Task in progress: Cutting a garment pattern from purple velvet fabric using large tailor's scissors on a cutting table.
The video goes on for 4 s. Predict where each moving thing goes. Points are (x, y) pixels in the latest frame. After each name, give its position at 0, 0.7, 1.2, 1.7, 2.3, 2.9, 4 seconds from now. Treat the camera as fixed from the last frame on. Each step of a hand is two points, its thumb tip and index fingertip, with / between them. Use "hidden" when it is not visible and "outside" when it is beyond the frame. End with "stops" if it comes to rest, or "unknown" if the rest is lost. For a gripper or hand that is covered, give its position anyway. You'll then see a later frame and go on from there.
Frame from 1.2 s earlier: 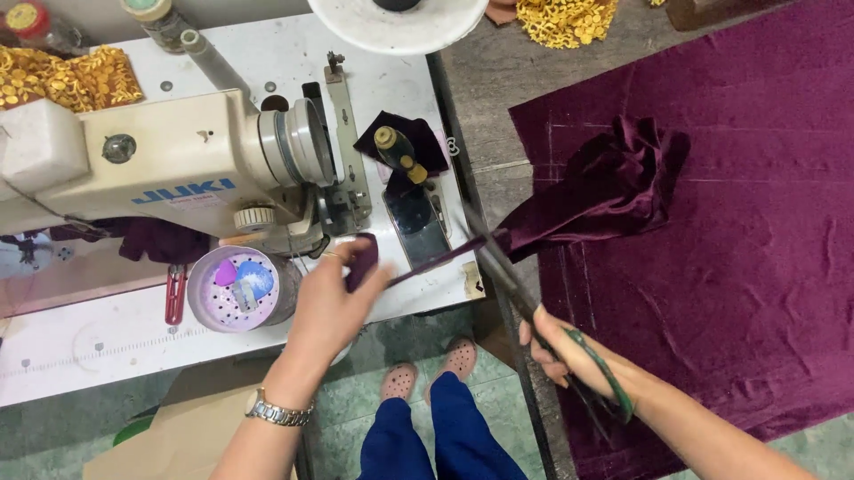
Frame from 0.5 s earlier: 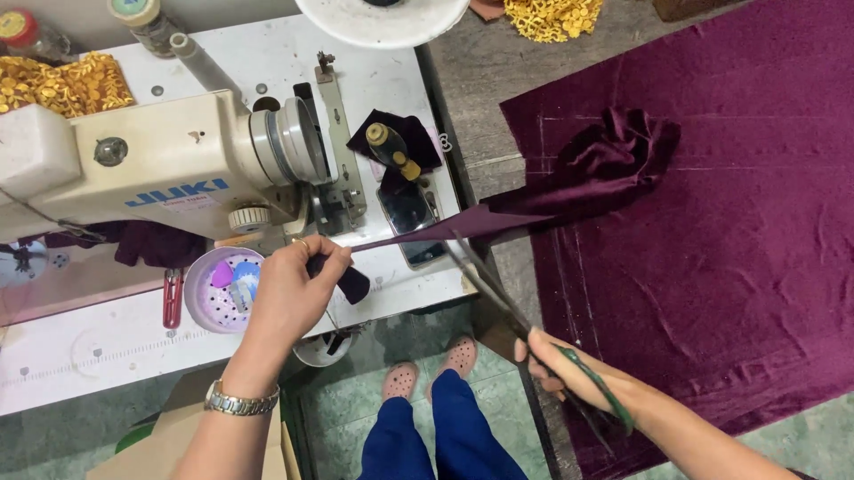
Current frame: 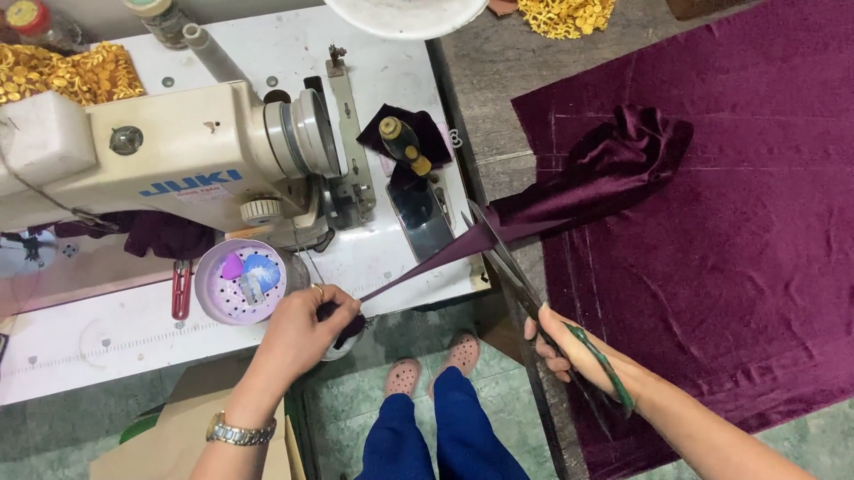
large green-handled tailor's scissors: (534, 307) (551, 300) (538, 296) (539, 298) (562, 302) (718, 274) (741, 257)
crumpled purple velvet piece: (607, 173) (605, 175) (605, 175) (605, 175) (605, 175) (621, 157) (628, 53)
small purple velvet scrap strip: (367, 299) (333, 316) (316, 322) (326, 340) (334, 341) hidden hidden
left hand: (357, 305)/(352, 320) (350, 304)/(348, 315) (285, 337)/(296, 337) (301, 343)/(309, 347) (322, 349)/(315, 349) (625, 207)/(615, 192) outside
right hand: (541, 308)/(528, 343) (555, 289)/(551, 334) (540, 287)/(534, 330) (543, 290)/(538, 333) (567, 301)/(561, 338) (721, 278)/(696, 310) (747, 260)/(709, 288)

